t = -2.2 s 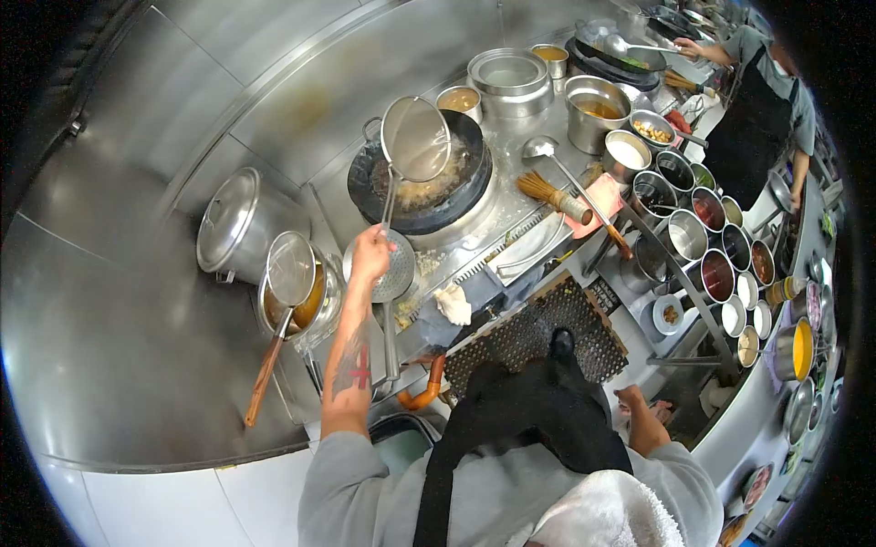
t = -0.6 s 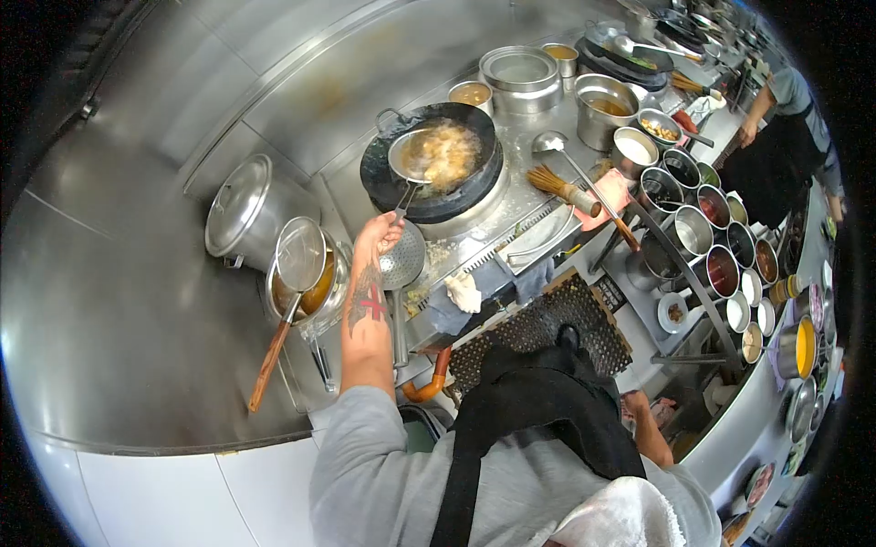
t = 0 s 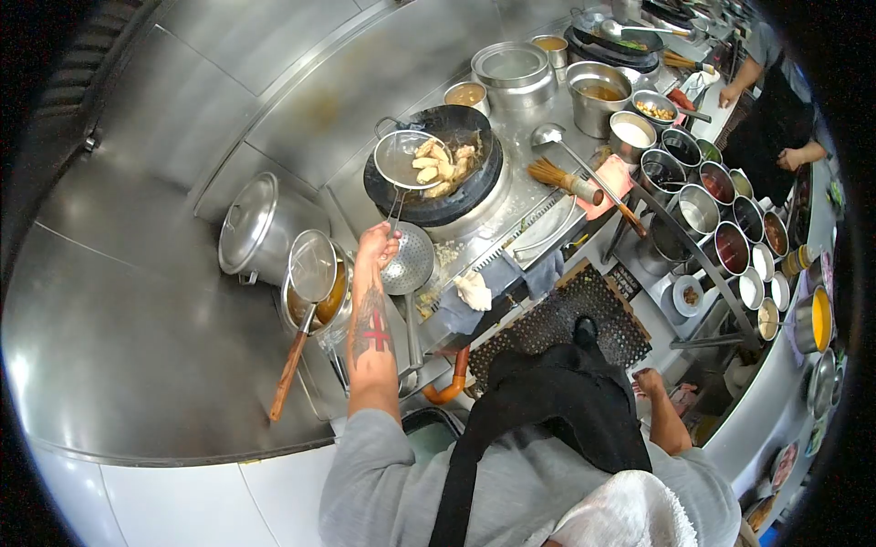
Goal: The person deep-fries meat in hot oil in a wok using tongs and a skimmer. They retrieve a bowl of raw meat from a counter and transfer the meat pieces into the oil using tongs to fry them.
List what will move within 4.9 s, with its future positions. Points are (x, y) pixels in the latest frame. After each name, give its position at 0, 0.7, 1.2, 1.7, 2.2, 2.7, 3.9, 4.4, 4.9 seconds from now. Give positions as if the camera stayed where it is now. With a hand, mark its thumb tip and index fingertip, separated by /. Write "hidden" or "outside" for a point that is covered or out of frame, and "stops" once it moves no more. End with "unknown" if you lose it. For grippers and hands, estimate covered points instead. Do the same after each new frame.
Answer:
wire mesh skimmer with metal handle: (409, 164) (431, 156) (374, 156) (377, 149) (433, 170) (437, 160) (433, 167) stops
left hand: (387, 225)/(388, 224) (380, 222)/(381, 220) (362, 229)/(361, 230) (374, 208)/(373, 210) (455, 211)/(444, 195) (476, 177)/(465, 178) (541, 296)/(542, 299) (532, 336)/(523, 335) (604, 298)/(601, 300)
right hand: (634, 374)/(632, 380) (625, 399)/(626, 408) (625, 394)/(625, 400) (633, 385)/(632, 394) (643, 412)/(645, 412) (647, 318)/(646, 324) (563, 317)/(565, 313) (686, 393)/(684, 392) (767, 478)/(769, 476)

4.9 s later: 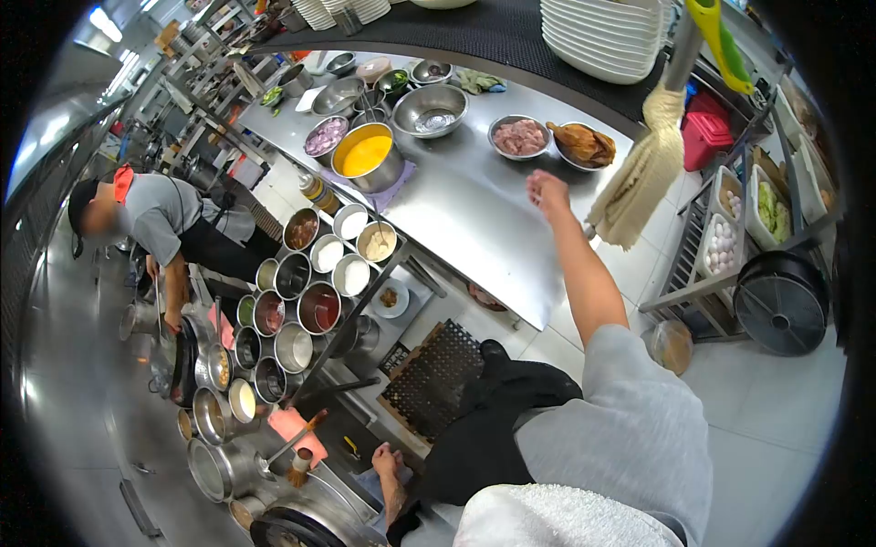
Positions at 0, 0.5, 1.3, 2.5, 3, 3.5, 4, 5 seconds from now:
steel bowl of raw meat: (520, 137) (504, 160) (488, 183) stops
steel bowl with whole roasted bird: (583, 145) (583, 145) (578, 152) (552, 191) stops
left hand: (389, 442)/(392, 442) (414, 406)/(414, 410) (488, 232)/(490, 233) (391, 495)/(395, 491) (364, 493)/(373, 488) outside outside outside
right hand: (533, 180)/(529, 175) (535, 156)/(539, 157) (576, 167)/(576, 170) (347, 348)/(348, 348) (364, 466)/(366, 462) (362, 445)/(360, 438) (403, 369)/(405, 367) (395, 385)/(400, 381)

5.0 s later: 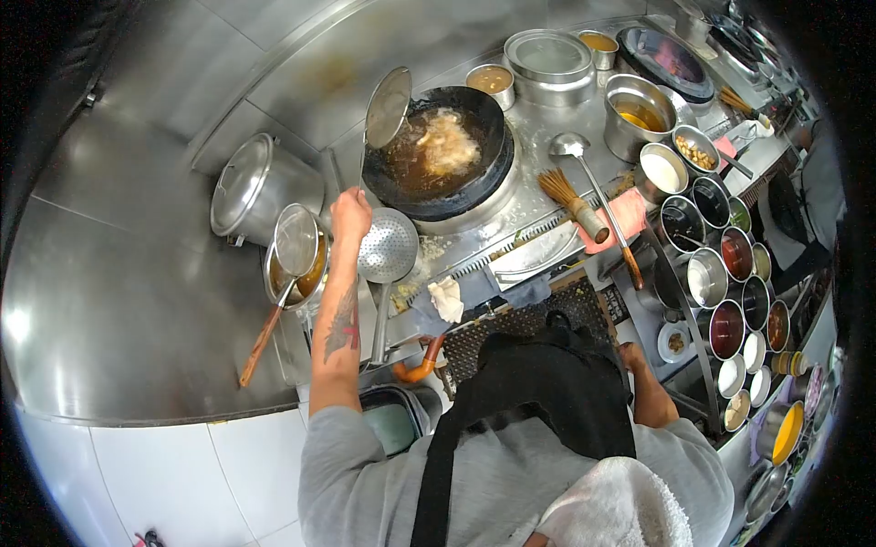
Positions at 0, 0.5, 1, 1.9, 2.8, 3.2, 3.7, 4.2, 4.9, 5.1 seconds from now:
wire mesh skimmer with metal handle: (386, 115) (440, 148) (425, 178) (417, 176) stops
metal tongs with black grips: (311, 343) (311, 343) (311, 343) (306, 341) (550, 415) outside outside outside outside (672, 502)
steel bowl of raw meat: (704, 526) (704, 526) (704, 526) (704, 526) (704, 526) (704, 526) (709, 525) (710, 528) (693, 483) (674, 412)
left hand: (362, 191)/(361, 195) (416, 226)/(411, 217) (401, 276)/(392, 256) (326, 357)/(320, 360) (491, 458)/(506, 445) (644, 534)/(649, 528) (699, 524)/(693, 523) outside (689, 477)/(683, 479) (666, 410)/(658, 409)
right hand: (618, 347)/(619, 350) (615, 346)/(616, 346) (615, 331)/(616, 337) (611, 332)/(613, 335) (506, 444)/(520, 434) outside outside outside outside (659, 524)/(676, 517)

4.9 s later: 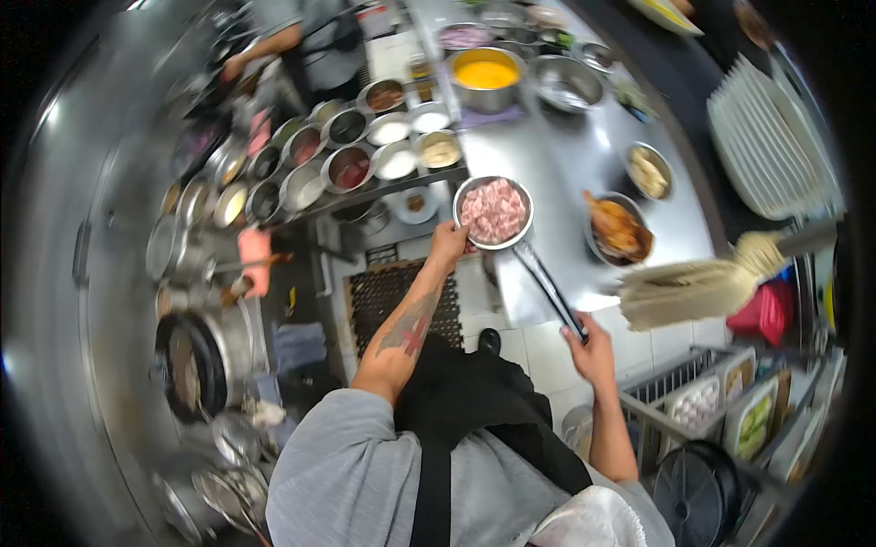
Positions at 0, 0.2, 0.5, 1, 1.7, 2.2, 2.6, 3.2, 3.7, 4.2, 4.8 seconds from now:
metal tongs with black grips: (550, 290) (390, 274) (186, 338) (151, 351) (131, 397) (150, 412) (145, 375) (145, 416) (149, 400) (137, 406) (141, 407)
steel bowl of raw meat: (493, 212) (370, 248) (220, 319) (211, 417) (175, 412) (193, 415) (202, 422) (191, 428) (207, 429) (187, 427) (183, 415)
left hand: (470, 221)/(473, 228) (350, 262)/(353, 268) (211, 340)/(217, 343) (213, 440)/(216, 438) (178, 432)/(180, 428) (194, 436)/(197, 433) (203, 441)/(207, 439) (197, 443)/(201, 442) (209, 445)/(211, 441) (194, 442)/(194, 438) (190, 432)/(191, 429)
right hand: (564, 329)/(574, 315) (450, 278)/(449, 253) (231, 307)/(228, 296) (157, 332)/(158, 327) (136, 370)/(133, 366) (154, 383)/(149, 377) (146, 351)/(145, 347) (145, 391)/(141, 381) (151, 383)/(148, 377) (139, 383)/(134, 376) (138, 380)/(135, 373)

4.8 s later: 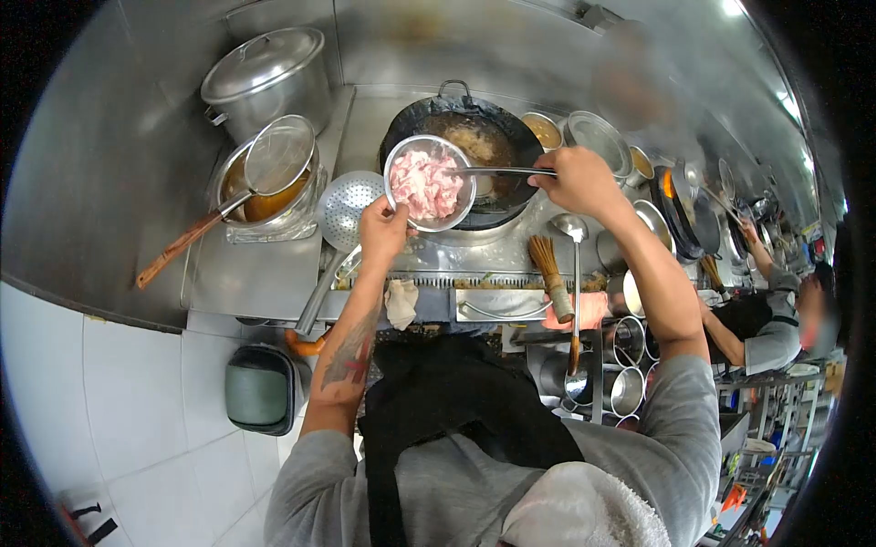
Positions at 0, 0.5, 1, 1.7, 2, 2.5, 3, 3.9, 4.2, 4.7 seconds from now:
metal tongs with black grips: (501, 171) (484, 160) (522, 161) (484, 171) (518, 129) (508, 126) (494, 188) (505, 164) (531, 173) (516, 160)
steel bowl of raw meat: (428, 183) (412, 180) (399, 189) (428, 179) (419, 190) (420, 182) (432, 167) (412, 182) stops
left hand: (404, 204)/(409, 205) (393, 203)/(398, 203) (380, 210)/(384, 211) (403, 202)/(407, 201) (398, 210)/(401, 209) (400, 206)/(404, 207) (413, 195)/(418, 190) (394, 203)/(399, 201) (391, 210)/(396, 212) (384, 211)/(390, 210)
right hand: (540, 173)/(548, 162) (526, 164)/(534, 153) (539, 167)/(545, 163) (517, 182)/(530, 174) (543, 145)/(554, 142) (536, 137)/(548, 133) (527, 202)/(539, 194) (540, 180)/(547, 172) (555, 179)/(563, 179) (544, 179)/(556, 167)

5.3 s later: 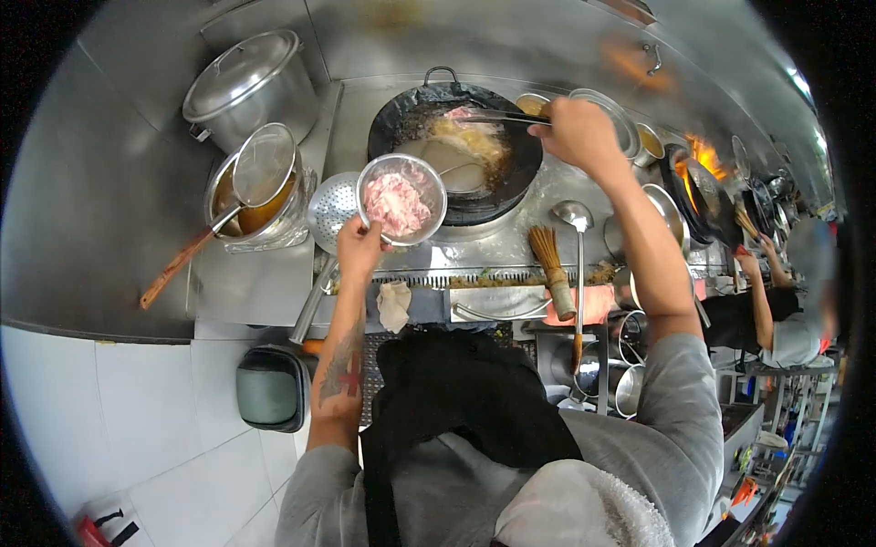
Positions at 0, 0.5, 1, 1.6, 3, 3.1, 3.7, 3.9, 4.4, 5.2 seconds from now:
metal tongs with black grips: (504, 116) (453, 87) (465, 161) (471, 97) (510, 148) (509, 133) (407, 157) (397, 164) (448, 110) (470, 178)
steel bowl of raw meat: (401, 200) (388, 200) (413, 181) (373, 183) (374, 189) (371, 191) (361, 185) (377, 194) (355, 211) (392, 173)
left hand: (379, 221)/(384, 224) (367, 230)/(372, 229) (380, 201)/(386, 199) (353, 207)/(360, 204) (349, 207)/(360, 210) (345, 210)/(355, 213) (333, 207)/(345, 208) (345, 210)/(355, 212) (325, 232)/(335, 234) (365, 201)/(376, 199)
right hand: (538, 128)/(550, 123) (475, 101)/(488, 96) (504, 176)/(519, 158) (505, 109)/(517, 104) (530, 149)/(533, 149) (524, 140)/(527, 139) (443, 163)/(460, 139) (433, 169)/(442, 151) (466, 104)/(468, 105) (501, 191)/(515, 180)

